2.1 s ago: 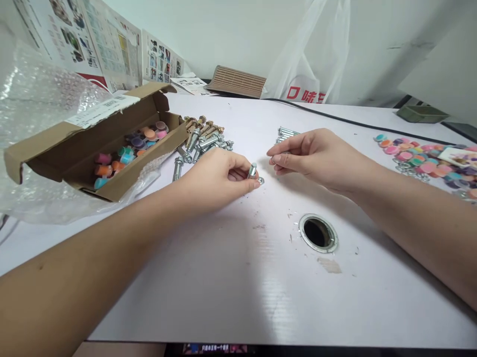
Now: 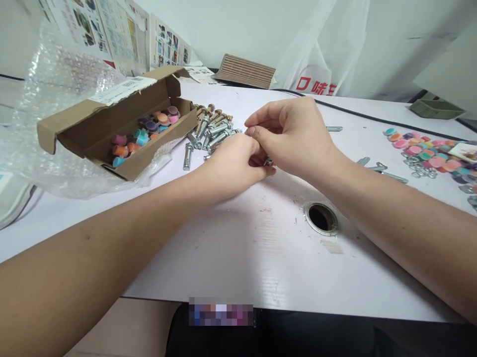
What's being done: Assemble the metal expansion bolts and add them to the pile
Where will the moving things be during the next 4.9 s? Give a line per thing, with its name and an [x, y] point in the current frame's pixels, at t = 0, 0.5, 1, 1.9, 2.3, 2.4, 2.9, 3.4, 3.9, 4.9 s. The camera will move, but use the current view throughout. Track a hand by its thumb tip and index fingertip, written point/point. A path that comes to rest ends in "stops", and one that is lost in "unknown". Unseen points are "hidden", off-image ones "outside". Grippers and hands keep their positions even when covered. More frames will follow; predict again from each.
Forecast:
silver expansion bolt with sleeve: [268, 163] [267, 157] [260, 153] [260, 155] stops
silver hex nut: [269, 167] [269, 167] [269, 167] [268, 169] [270, 140] [271, 129] [261, 145] [263, 146] stops
flat metal washer: [268, 162] [268, 156] [261, 152] stops
left hand: [270, 169]/[264, 177] [268, 173]/[257, 176] [268, 167]/[256, 171] [266, 170]/[259, 173] [261, 175]/[260, 174] [261, 174]/[260, 173] [261, 174]/[253, 178] stops
right hand: [254, 133]/[246, 132] [253, 134]/[253, 124] [265, 134]/[263, 139] [272, 173]/[265, 170] [271, 153]/[274, 155] [272, 142]/[270, 141] [266, 152]/[257, 149] [262, 155]/[263, 148] [269, 146]/[279, 154] [277, 132]/[281, 149]

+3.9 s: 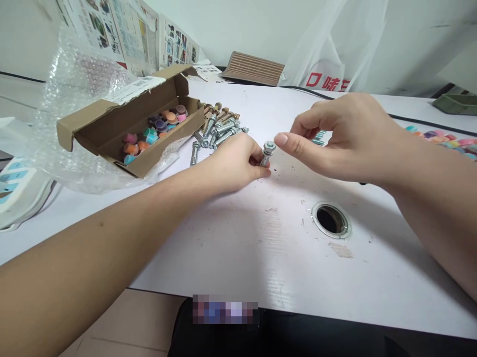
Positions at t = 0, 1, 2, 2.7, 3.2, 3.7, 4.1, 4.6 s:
silver expansion bolt with sleeve: [266, 157] [266, 157] [265, 159] [266, 156] [262, 151] [260, 143] [265, 144] [230, 111]
silver hex nut: [269, 147] [270, 147] [268, 150] hidden hidden hidden [276, 147] [238, 108]
flat metal washer: [268, 151] [268, 151] [267, 153] hidden hidden hidden [273, 147] [235, 109]
left hand: [267, 173]/[264, 175] [269, 175]/[261, 176] [268, 175]/[261, 175] [264, 165]/[256, 172] [258, 159]/[259, 157] [265, 149]/[254, 152] [263, 144]/[255, 151] [236, 111]/[226, 127]
right hand: [276, 145]/[287, 153] [284, 130]/[288, 148] [290, 132]/[279, 144] [269, 147]/[293, 170] [265, 143]/[286, 163] [266, 138]/[275, 147] [274, 130]/[279, 160] [285, 118]/[273, 147]

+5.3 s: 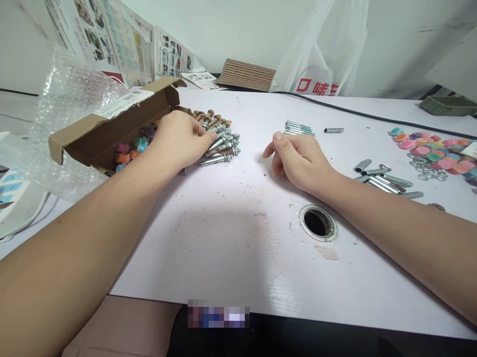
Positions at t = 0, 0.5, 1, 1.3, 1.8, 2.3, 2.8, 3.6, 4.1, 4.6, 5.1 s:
silver threaded bolt: hidden hidden [297, 144] [297, 144] [296, 141] [284, 146] [258, 168] [259, 166] [259, 168] [259, 168] [256, 172]
metal sleeve tube: hidden hidden [356, 182] [356, 182] [356, 182] [356, 182] [356, 182] [330, 161] [308, 143] [264, 142] [263, 154]
left hand: [219, 136]/[208, 145] [209, 129]/[210, 134] [246, 163]/[245, 165] [250, 170]/[250, 175] [251, 172]/[251, 178] [261, 176]/[263, 154] [263, 177]/[256, 181] [258, 186]/[246, 187] [257, 186]/[247, 188] [257, 185]/[243, 186] [254, 185]/[243, 184]
right hand: [269, 130]/[265, 165] [273, 149]/[274, 157] [331, 150]/[335, 147] [312, 153]/[314, 147] [316, 141]/[316, 142] [303, 139]/[304, 138] [323, 145]/[338, 134] unknown

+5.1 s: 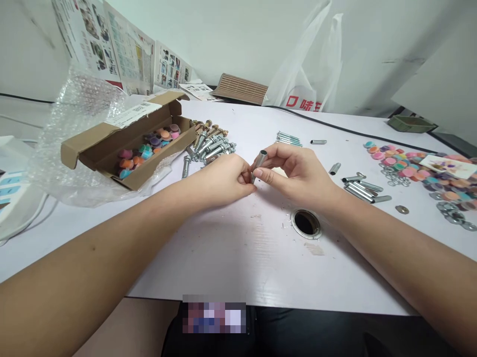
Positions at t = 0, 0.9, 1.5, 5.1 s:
metal sleeve tube: [259, 162] [258, 165] [257, 168] [251, 179]
left hand: [250, 189]/[240, 189] [250, 190]/[241, 190] [251, 190]/[240, 191] [263, 190]/[252, 194]
right hand: [249, 181]/[260, 169] [254, 180]/[258, 182] [255, 181]/[256, 183] [404, 146]/[411, 149]

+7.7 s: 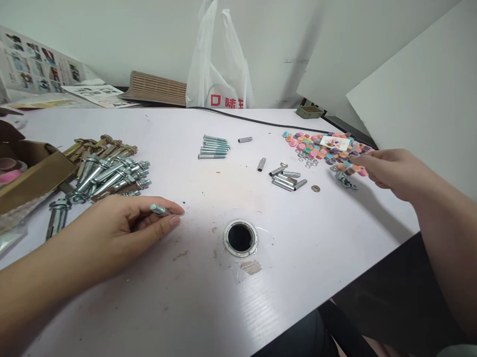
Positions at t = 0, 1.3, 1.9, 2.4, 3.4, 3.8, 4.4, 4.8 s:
metal sleeve tube: [154, 209] [160, 209] [166, 212] [165, 212] [163, 213] [160, 215] [162, 213] [162, 210]
left hand: [185, 216]/[177, 222] [172, 218]/[146, 237] [170, 222]/[141, 235] [175, 217]/[154, 231] [170, 223]/[142, 236] [173, 225]/[141, 238] [172, 223]/[151, 236] [172, 222]/[144, 237]

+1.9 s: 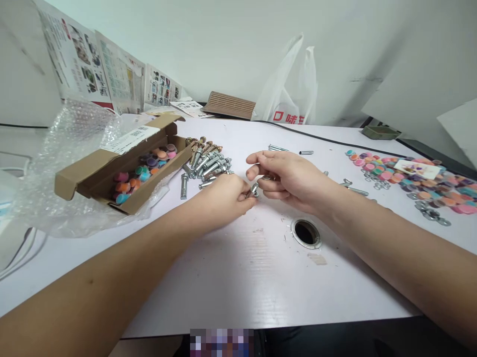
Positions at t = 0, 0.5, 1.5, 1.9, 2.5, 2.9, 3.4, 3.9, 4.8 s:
silver threaded bolt: [253, 189] [252, 191] [252, 189] [252, 189] [253, 188] [253, 187] [253, 189] [240, 183] [238, 189]
metal sleeve tube: [252, 192] [252, 192] [251, 193] [250, 193] [250, 192] [250, 191] [245, 188] [239, 186] [237, 193]
flat metal washer: [255, 187] [254, 188] [253, 188] [253, 188] [253, 188] [253, 186] [254, 188] [240, 182] [238, 187]
silver hex nut: hidden hidden hidden hidden hidden hidden hidden [255, 193] [238, 182]
left hand: [252, 202]/[235, 204] [255, 199]/[241, 205] [252, 202]/[237, 204] [255, 204]/[238, 205] [254, 202]/[242, 207] [253, 202]/[238, 206] [257, 201]/[243, 212] [248, 199]/[234, 206] [239, 204]/[229, 208]
right hand: [256, 159]/[249, 163] [257, 175]/[243, 172] [247, 175]/[248, 180] [270, 187]/[256, 174] [253, 171]/[253, 166] [250, 172]/[254, 165] [248, 175]/[246, 171] [252, 198]/[251, 190] [245, 177]/[243, 171]

